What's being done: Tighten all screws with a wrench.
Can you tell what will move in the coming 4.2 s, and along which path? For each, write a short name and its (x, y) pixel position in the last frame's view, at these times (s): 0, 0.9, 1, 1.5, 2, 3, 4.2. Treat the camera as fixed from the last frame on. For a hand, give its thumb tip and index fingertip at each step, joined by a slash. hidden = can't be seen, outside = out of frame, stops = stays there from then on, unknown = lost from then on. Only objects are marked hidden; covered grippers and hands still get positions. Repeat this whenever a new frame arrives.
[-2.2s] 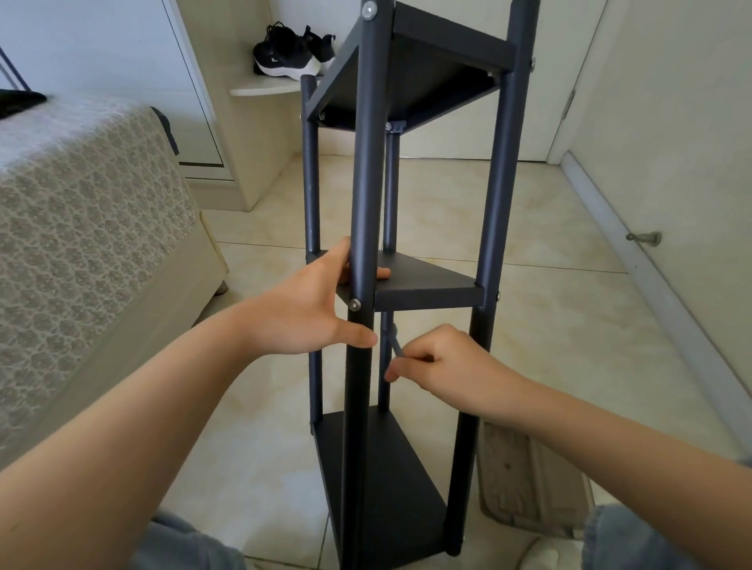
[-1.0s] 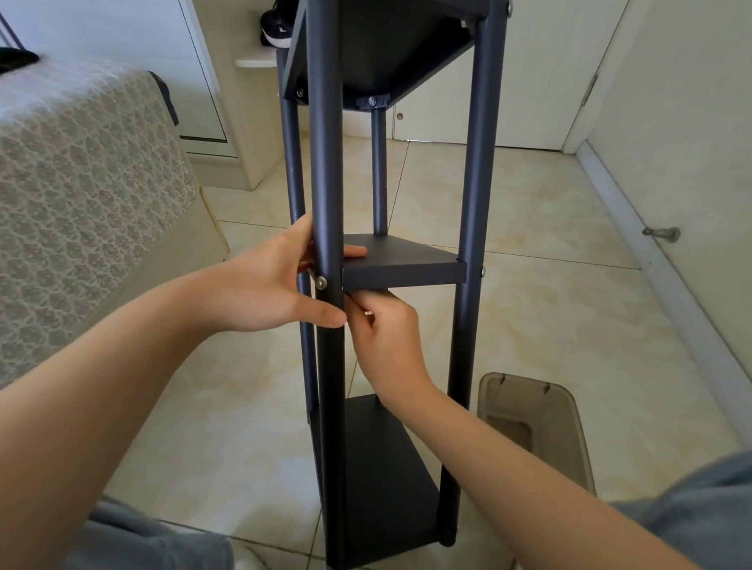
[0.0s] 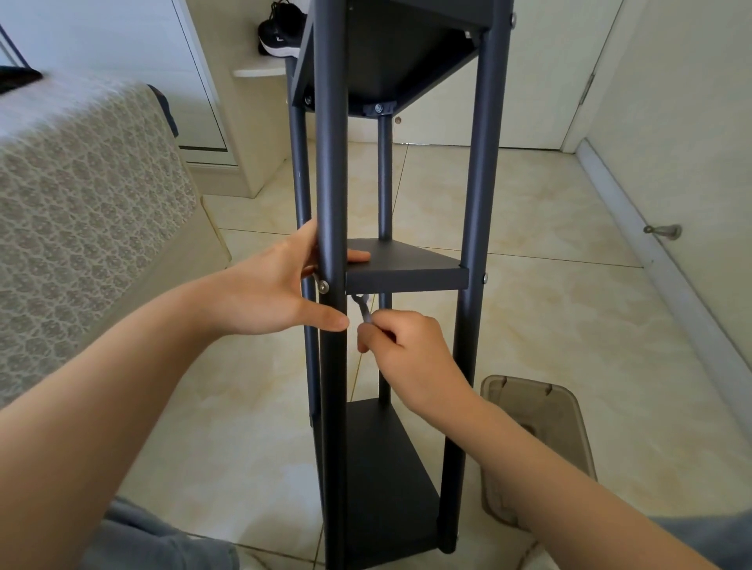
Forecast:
black three-tier metal shelf rack: (381, 264) (383, 263) (382, 264) (378, 260) (385, 262) (390, 262) (397, 263)
small silver wrench: (365, 310) (356, 298) (354, 296) (356, 299) (357, 301) (364, 300) (374, 342)
right hand: (364, 325)/(358, 352) (348, 304)/(346, 328) (348, 300)/(341, 317) (340, 289)/(329, 293) (352, 311)/(347, 333) (354, 310)/(354, 336) (370, 353)/(364, 367)

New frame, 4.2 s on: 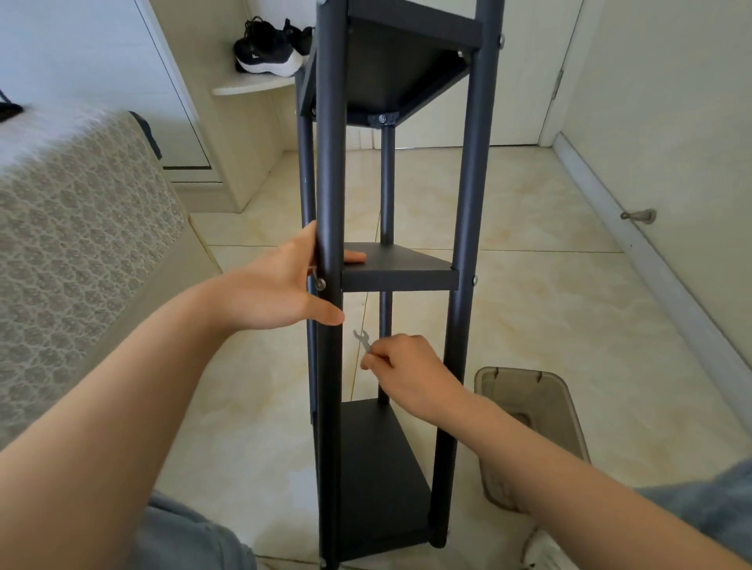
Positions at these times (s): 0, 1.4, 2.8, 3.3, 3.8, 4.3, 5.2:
black three-tier metal shelf rack: (380, 266) (368, 261) (369, 272) (366, 267) (362, 264) (348, 260) (350, 255)
small silver wrench: (365, 343) (434, 141) (360, 169) (402, 282) (367, 324) (332, 307) hidden
left hand: (345, 317)/(348, 237) (310, 293)/(306, 237) (375, 327)/(378, 274) (366, 317)/(357, 236) (347, 317)/(348, 237) (317, 313)/(323, 238) (302, 303)/(314, 233)
right hand: (361, 354)/(358, 368) (412, 175)/(404, 197) (350, 198)/(329, 210) (394, 300)/(389, 316) (367, 341)/(362, 361) (331, 316)/(319, 332) (309, 292)/(302, 298)

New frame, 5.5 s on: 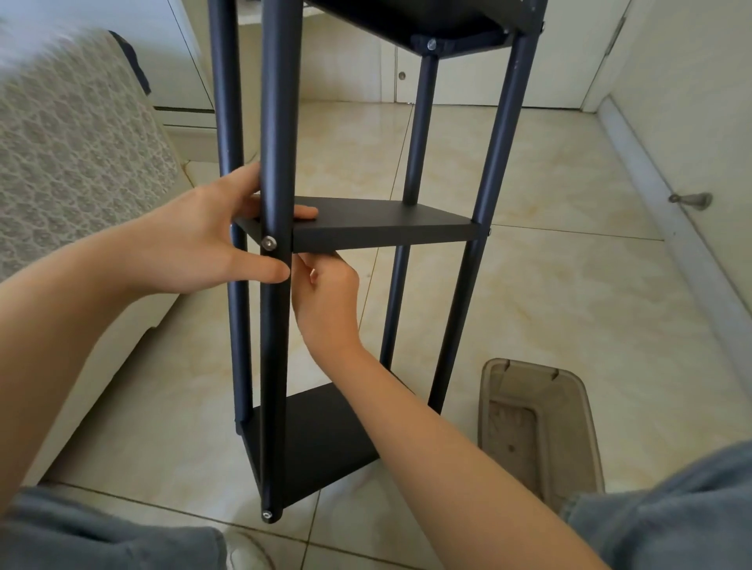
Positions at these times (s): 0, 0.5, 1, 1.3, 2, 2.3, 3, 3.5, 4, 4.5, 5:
black three-tier metal shelf rack: (353, 223) (346, 223) (349, 222) (346, 221) (341, 218) (343, 218) (342, 216) (344, 213) (340, 214) (341, 220) (329, 225)
small silver wrench: hidden (303, 265) (303, 261) (300, 262) (292, 264) (289, 265) (283, 253) (283, 251) (282, 250) (375, 248) (484, 204)
left hand: (285, 275)/(308, 187) (275, 278)/(297, 193) (301, 281)/(310, 196) (294, 279)/(304, 194) (269, 271)/(285, 188) (273, 269)/(284, 190) (278, 264)/(283, 190) (286, 259)/(292, 188) (278, 259)/(281, 188) (266, 261)/(258, 180) (245, 270)/(236, 196)
right hand: (293, 256)/(287, 267) (299, 276)/(288, 285) (302, 270)/(296, 286) (300, 263)/(295, 270) (273, 256)/(266, 274) (279, 282)/(274, 295) (279, 262)/(275, 287) (283, 249)/(279, 274) (275, 259)/(269, 282) (356, 265)/(342, 273) (464, 232)/(467, 232)

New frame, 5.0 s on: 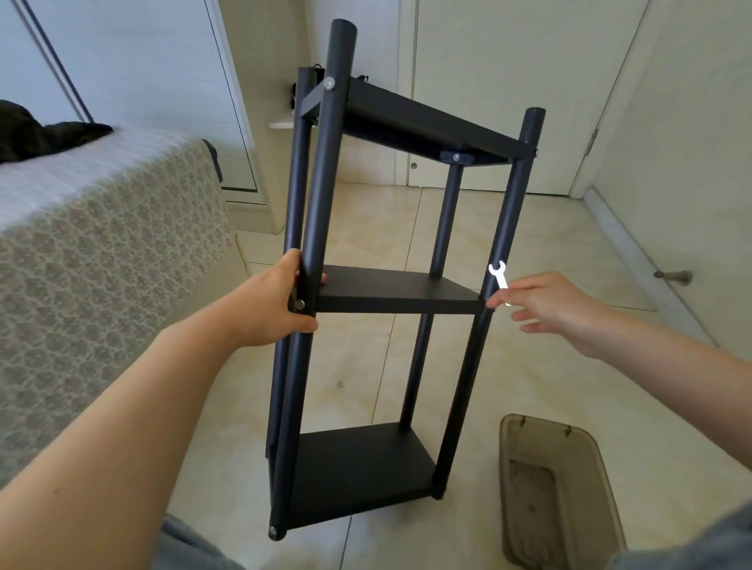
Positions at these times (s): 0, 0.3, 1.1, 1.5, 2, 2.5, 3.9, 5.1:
black three-tier metal shelf rack: (382, 290) (389, 294) (364, 305) (360, 302) (339, 307) (372, 307) (374, 298) (355, 295)
small silver wrench: (501, 279) (493, 252) (454, 219) (430, 220) (348, 211) (337, 207) (374, 342) (350, 325)
left hand: (317, 323)/(314, 267) (303, 331)/(306, 270) (260, 327)/(254, 294) (266, 302)/(232, 268) (420, 362)/(380, 295) (407, 348)/(396, 301) (377, 292)/(368, 274) (354, 287)/(345, 284)
right hand: (486, 299)/(487, 299) (476, 268)/(472, 269) (445, 238)/(439, 250) (416, 239)/(410, 248) (344, 241)/(323, 249) (337, 233)/(321, 242) (377, 354)/(368, 365) (346, 331)/(342, 350)

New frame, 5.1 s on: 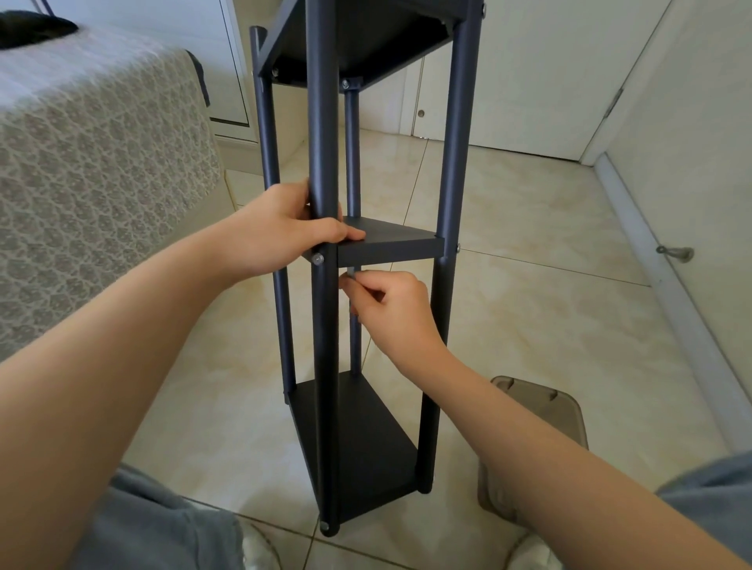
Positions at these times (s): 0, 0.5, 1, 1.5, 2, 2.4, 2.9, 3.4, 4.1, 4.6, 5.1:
black three-tier metal shelf rack: (358, 239) (358, 240) (364, 240) (370, 241) (369, 241) (367, 241) (368, 239) (369, 239) (370, 239) (373, 241) (366, 238)
left hand: (359, 228)/(348, 225) (357, 231)/(339, 230) (346, 230)/(340, 225) (369, 232)/(348, 226) (363, 233)/(343, 224) (347, 227)/(339, 224) (344, 219)/(343, 222) (361, 223)/(346, 230) (365, 225)/(347, 231) (364, 226)/(350, 225) (338, 219)/(339, 214)
right hand: (345, 279)/(339, 299) (328, 274)/(325, 289) (327, 278)/(320, 294) (346, 291)/(343, 312) (341, 278)/(338, 300) (336, 274)/(329, 291) (329, 263)/(322, 269) (329, 282)/(330, 307) (340, 275)/(338, 295) (336, 271)/(328, 288) (329, 261)/(322, 268)

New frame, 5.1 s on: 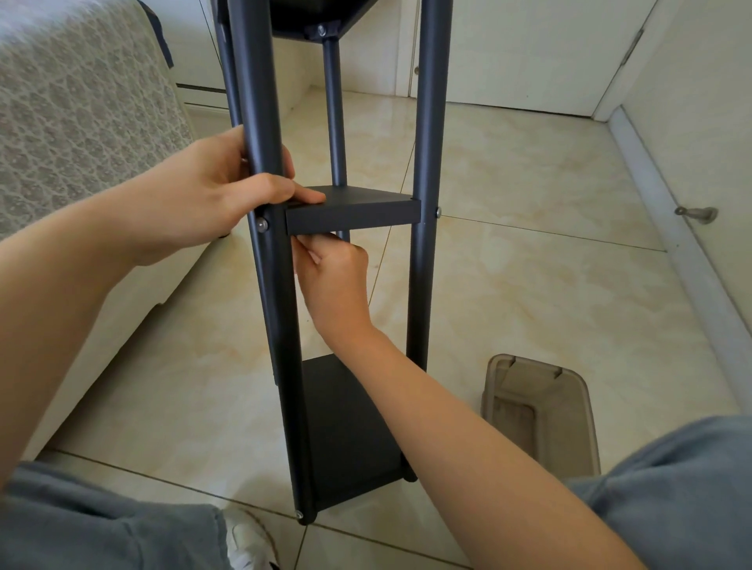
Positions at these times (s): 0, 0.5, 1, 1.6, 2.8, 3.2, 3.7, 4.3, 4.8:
black three-tier metal shelf rack: (333, 208) (334, 208) (361, 205) (376, 213) (378, 216) (392, 215) (372, 209) (343, 194) (365, 115)
small silver wrench: (315, 259) (323, 272) (463, 309) (526, 426) (514, 425) (514, 425) (514, 425) (514, 425) hidden
left hand: (295, 186)/(297, 181) (307, 188)/(308, 168) (354, 188)/(346, 178) (373, 200)/(362, 194) (426, 231)/(403, 205) (453, 229)/(427, 251) (226, 117)/(190, 90) (200, 69)/(192, 64) (247, 13)/outside
right hand: (297, 238)/(291, 246) (314, 287)/(311, 301) (445, 324)/(435, 325) (533, 438)/(537, 448) (491, 120)/(473, 105) (440, 57)/outside (473, 78)/outside (490, 60)/(478, 39) (490, 18)/(482, 7)

